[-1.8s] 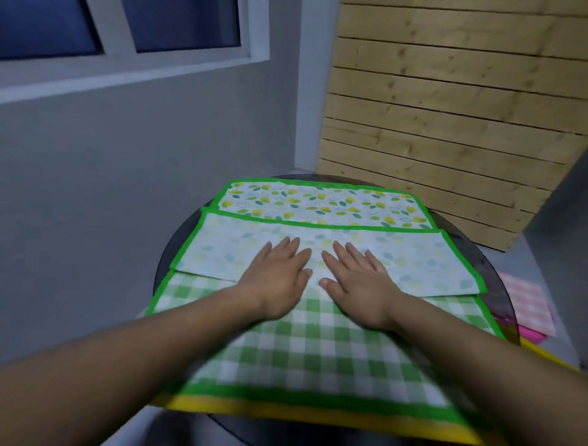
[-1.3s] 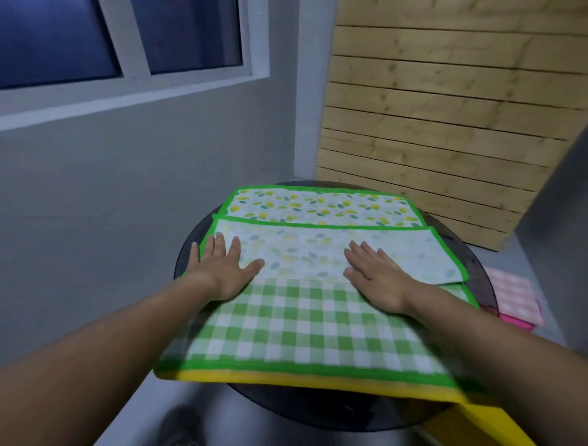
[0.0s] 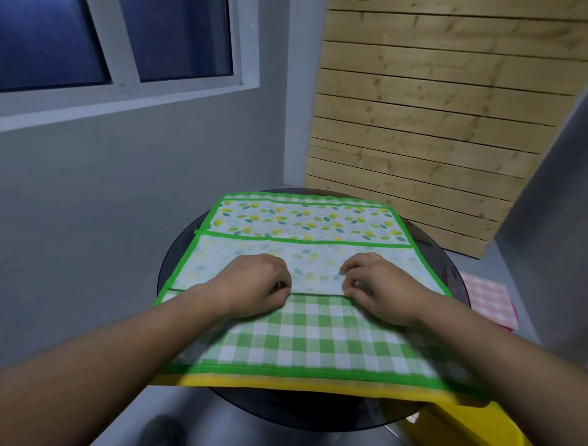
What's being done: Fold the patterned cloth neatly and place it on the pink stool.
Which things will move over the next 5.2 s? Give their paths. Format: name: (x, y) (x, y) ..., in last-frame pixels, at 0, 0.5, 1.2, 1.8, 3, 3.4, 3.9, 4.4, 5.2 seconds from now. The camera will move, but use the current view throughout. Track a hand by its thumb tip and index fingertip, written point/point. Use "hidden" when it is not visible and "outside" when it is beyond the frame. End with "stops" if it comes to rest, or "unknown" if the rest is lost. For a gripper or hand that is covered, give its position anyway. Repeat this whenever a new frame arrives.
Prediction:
lemon-patterned cloth with green trim: (305, 241) (308, 271) (306, 273) (310, 270) (316, 304) (314, 302) (304, 284) (321, 271) (329, 275)
left hand: (290, 286)/(288, 291) (306, 295)/(304, 290) (307, 286)/(303, 259) (306, 284)/(303, 255) (324, 359)/(332, 310) (324, 354)/(327, 303) (296, 285)/(289, 271) (324, 287)/(301, 270) (332, 324)/(322, 279)
right hand: (345, 289)/(347, 296) (348, 317)/(347, 314) (328, 228)/(337, 223) (332, 209)/(341, 210) (356, 364)/(363, 360) (355, 359)/(357, 349) (367, 293)/(366, 294) (343, 267)/(349, 250) (364, 302)/(364, 291)

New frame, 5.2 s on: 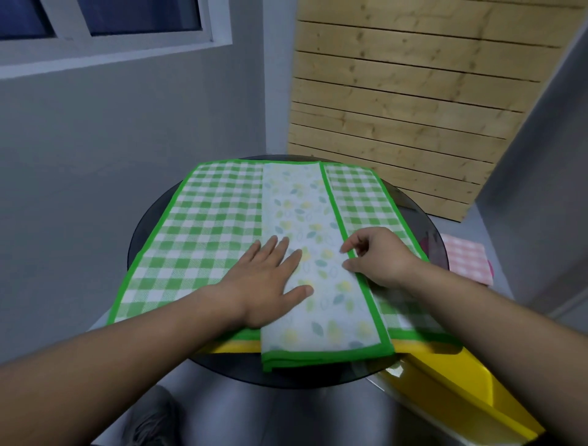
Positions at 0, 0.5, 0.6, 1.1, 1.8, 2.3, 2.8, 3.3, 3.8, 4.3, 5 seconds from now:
lemon-patterned cloth with green trim: (308, 239) (302, 244) (303, 245) (302, 248) (301, 247) (302, 244) (298, 223) (313, 207) (304, 207) stops
left hand: (310, 287)/(301, 245) (310, 346)/(301, 313) (310, 361)/(304, 318) (312, 377)/(311, 351) (319, 372)/(320, 331) (313, 326)/(318, 323) (312, 281)/(314, 270) (298, 169)/(291, 169) (291, 203)/(266, 198) (281, 225)/(270, 204) (294, 227)/(287, 207)
right hand: (344, 265)/(344, 254) (333, 342)/(334, 332) (339, 359)/(340, 344) (333, 364)/(338, 359) (333, 325)/(336, 328) (328, 347)/(336, 326) (323, 269)/(333, 273) (333, 233)/(322, 224) (333, 227)/(336, 220) (332, 229)/(333, 222) (335, 231)/(337, 224)

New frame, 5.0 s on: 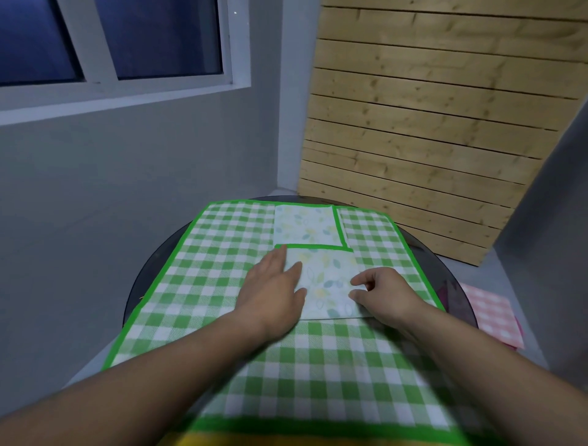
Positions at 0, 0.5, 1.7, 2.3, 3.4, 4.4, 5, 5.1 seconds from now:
lemon-patterned cloth with green trim: (314, 259) (315, 262) (315, 262) (313, 258) (312, 276) (312, 276) (304, 278) (305, 277)
left hand: (306, 284)/(299, 258) (316, 300)/(310, 268) (304, 321)/(302, 303) (305, 302)/(308, 296) (277, 282)/(265, 272) (297, 281)/(290, 255) (295, 292)/(281, 263) (296, 292)/(280, 262)
right hand: (351, 288)/(352, 279) (327, 313)/(328, 299) (338, 323)/(340, 311) (343, 293)/(340, 294) (350, 281)/(347, 281) (348, 279)/(349, 260) (327, 295)/(333, 265) (333, 294)/(342, 265)

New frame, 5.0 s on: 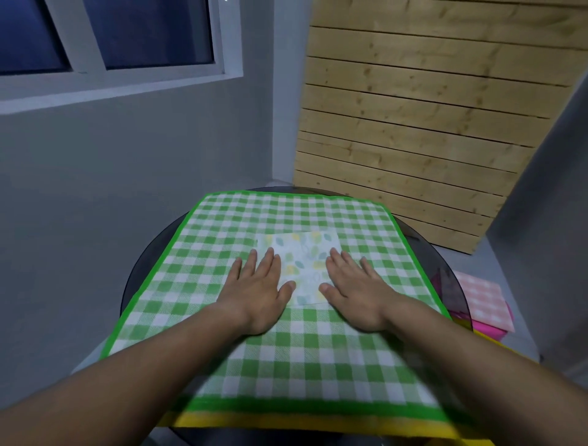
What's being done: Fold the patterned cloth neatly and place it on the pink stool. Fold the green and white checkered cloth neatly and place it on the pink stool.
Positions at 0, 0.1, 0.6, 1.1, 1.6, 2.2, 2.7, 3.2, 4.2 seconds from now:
lemon-patterned cloth with green trim: (300, 267) (301, 266) (307, 265) (309, 259) (423, 254) (504, 271) (469, 290) (459, 292) (484, 291)
left hand: (291, 281)/(277, 253) (291, 281)/(275, 252) (278, 268)/(261, 253) (279, 270)/(271, 256) (410, 257)/(393, 235) (542, 266)/(502, 248) (495, 285)/(467, 280) (481, 297)/(456, 287) (485, 245)/(469, 247)
right hand: (323, 283)/(328, 253) (328, 281)/(337, 254) (341, 257)/(345, 254) (339, 259)/(342, 251) (498, 270)/(497, 255) (560, 275)/(563, 271) (502, 296)/(508, 292) (489, 302)/(496, 298) (522, 281)/(505, 293)

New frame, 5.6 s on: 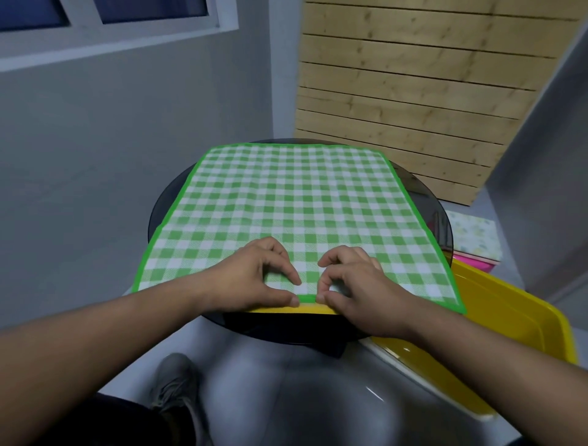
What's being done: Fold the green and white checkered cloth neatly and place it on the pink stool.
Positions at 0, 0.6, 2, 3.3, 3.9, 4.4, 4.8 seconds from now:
green and white checkered cloth: (297, 216) (298, 212) (302, 195) (300, 203) (299, 193) (298, 192) (305, 224)
left hand: (299, 303)/(303, 284) (302, 284)/(299, 271) (279, 154)/(276, 163) (280, 167)/(274, 169) (284, 225)/(284, 222) (286, 215)/(284, 221) (285, 265)/(281, 270)
right hand: (315, 294)/(317, 299) (316, 268)/(323, 276) (326, 161)/(332, 171) (323, 165)/(330, 167) (318, 228)/(322, 226) (323, 215)/(325, 219) (334, 267)/(339, 271)

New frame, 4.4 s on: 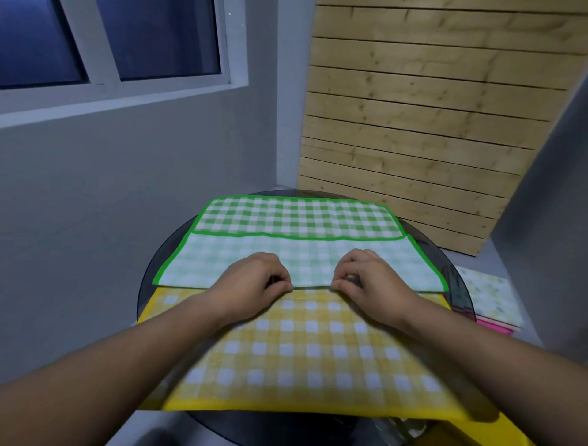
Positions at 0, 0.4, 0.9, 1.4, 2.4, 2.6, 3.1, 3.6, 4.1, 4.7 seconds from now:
green and white checkered cloth: (301, 241) (306, 285) (309, 286) (309, 281) (307, 284) (305, 284) (305, 286) (303, 283) (302, 285) (295, 278)
left hand: (291, 282)/(290, 287) (291, 349)/(285, 354) (285, 277)/(279, 278) (275, 269)/(269, 279) (310, 341)/(307, 299) (304, 337)/(294, 295) (219, 319)/(197, 283) (311, 319)/(309, 288) (320, 326)/(307, 285) (318, 312)/(309, 290)
right hand: (332, 283)/(334, 287) (347, 354)/(353, 358) (346, 282)/(356, 285) (348, 273)/(361, 286) (316, 326)/(308, 303) (320, 347)/(311, 303) (316, 342)/(313, 303) (317, 343)/(317, 302) (410, 328)/(413, 289) (339, 235)/(345, 232)

